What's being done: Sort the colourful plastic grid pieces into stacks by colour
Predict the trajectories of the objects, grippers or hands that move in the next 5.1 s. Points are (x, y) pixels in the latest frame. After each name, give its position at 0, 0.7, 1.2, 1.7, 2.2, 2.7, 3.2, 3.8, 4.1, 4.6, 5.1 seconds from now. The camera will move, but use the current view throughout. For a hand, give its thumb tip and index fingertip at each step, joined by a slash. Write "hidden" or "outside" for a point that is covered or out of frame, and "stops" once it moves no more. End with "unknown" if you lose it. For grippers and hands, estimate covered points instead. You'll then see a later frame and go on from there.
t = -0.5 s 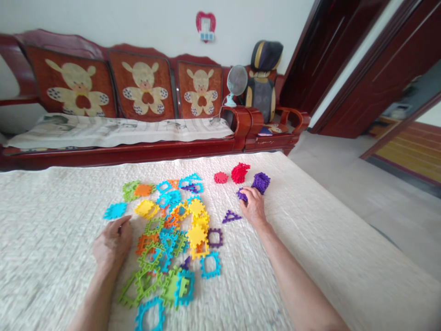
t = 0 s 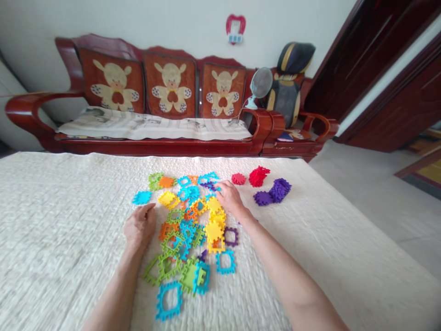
purple triangle piece: (209, 186) (231, 192) (258, 220) (257, 220) (261, 221) (265, 221) (270, 225) (273, 225) (274, 223) (267, 197) (265, 197)
right hand: (218, 192)/(214, 187) (235, 193)/(231, 191) (265, 206)/(268, 205) (263, 203)/(266, 197) (267, 221)/(267, 214) (266, 229)/(266, 221) (276, 234)/(271, 216) (274, 237)/(270, 216) (275, 232)/(272, 216) (261, 202)/(264, 190) (261, 208)/(261, 202)

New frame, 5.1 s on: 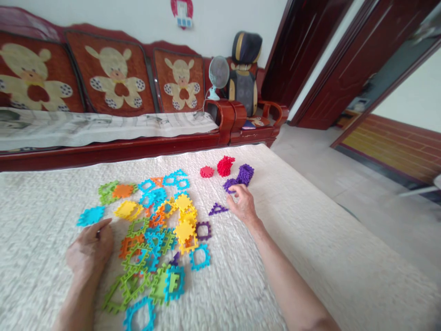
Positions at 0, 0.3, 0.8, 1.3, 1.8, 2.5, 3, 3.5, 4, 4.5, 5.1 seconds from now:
purple triangle piece: (218, 209) (216, 209) (217, 210) (217, 211) (220, 215) (231, 185) (230, 185) (229, 186) (231, 184) hidden hidden
left hand: (105, 225)/(109, 222) (107, 226)/(109, 222) (106, 226)/(109, 222) (106, 225)/(108, 222) (106, 225)/(109, 222) (106, 225)/(109, 221) (106, 225)/(109, 221) (107, 226)/(110, 222) (108, 226)/(109, 221) (101, 243)/(113, 230) (99, 270)/(110, 255)
right hand: (229, 196)/(228, 191) (209, 212)/(216, 203) (216, 203)/(213, 206) (221, 202)/(219, 204) (226, 217)/(212, 211) (237, 187)/(227, 183) (237, 187)/(225, 184) (235, 187)/(225, 185) (231, 209)/(219, 200) (215, 236)/(209, 224) (208, 236)/(210, 223)

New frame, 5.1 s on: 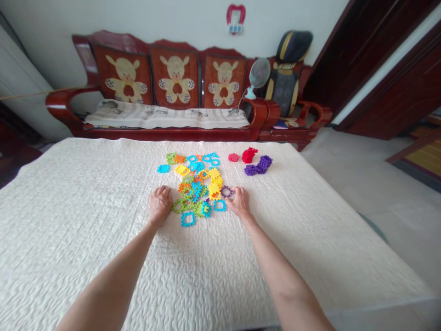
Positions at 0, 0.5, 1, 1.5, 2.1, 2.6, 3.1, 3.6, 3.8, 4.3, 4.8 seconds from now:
purple triangle piece: (207, 201) (207, 201) (208, 202) (243, 196) (244, 202) (245, 202) (244, 200) (244, 199) (244, 199) (251, 165) (249, 167)
right hand: (228, 197)/(231, 190) (220, 200)/(215, 196) (211, 201)/(208, 200) (251, 202)/(247, 199) (241, 205)/(246, 198) (247, 206)/(246, 200) (250, 206)/(242, 198) (250, 203)/(244, 202) (250, 201)/(244, 200) (257, 167)/(250, 166) (258, 169)/(249, 168)

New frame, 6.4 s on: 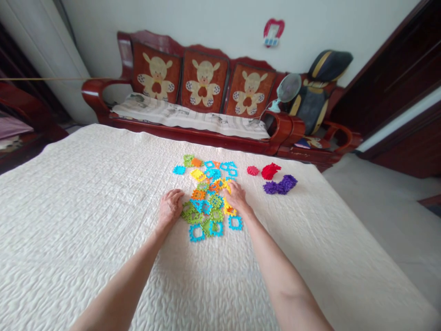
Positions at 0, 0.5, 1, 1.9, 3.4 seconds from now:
purple square frame: (244, 207) (244, 207) (243, 204) hidden (228, 196)
left hand: (179, 198)/(185, 195) (179, 199)/(185, 196) (179, 199)/(185, 195) (180, 196)/(182, 190) (189, 180)/(192, 175)
right hand: (225, 189)/(226, 184) (216, 195)/(215, 188) (243, 203)/(241, 196) (229, 201)/(229, 194) (228, 196)/(230, 197)

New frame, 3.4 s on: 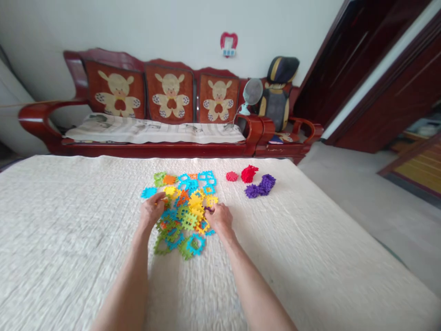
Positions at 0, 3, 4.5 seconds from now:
purple square frame: (209, 211) (271, 202) (271, 202)
small yellow square frame: (212, 200) (212, 200) (225, 198)
right hand: (208, 211)/(211, 211) (240, 213)/(235, 209) (227, 197)/(227, 188)

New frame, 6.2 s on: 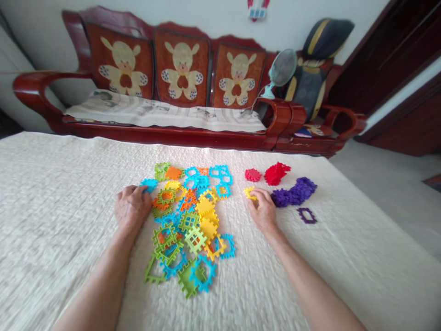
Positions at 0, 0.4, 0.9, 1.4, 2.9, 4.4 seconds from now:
small yellow square frame: (209, 197) (209, 197) (209, 197) (209, 197) (209, 197) (240, 199)
small blue frame: (223, 190) (223, 190) (223, 190) (223, 190) (227, 212) (223, 219)
right hand: (251, 199)/(249, 195) (251, 200)/(246, 198) (254, 198)/(248, 196) (253, 199)/(249, 196) (224, 211)/(226, 212) (243, 198)/(244, 200)

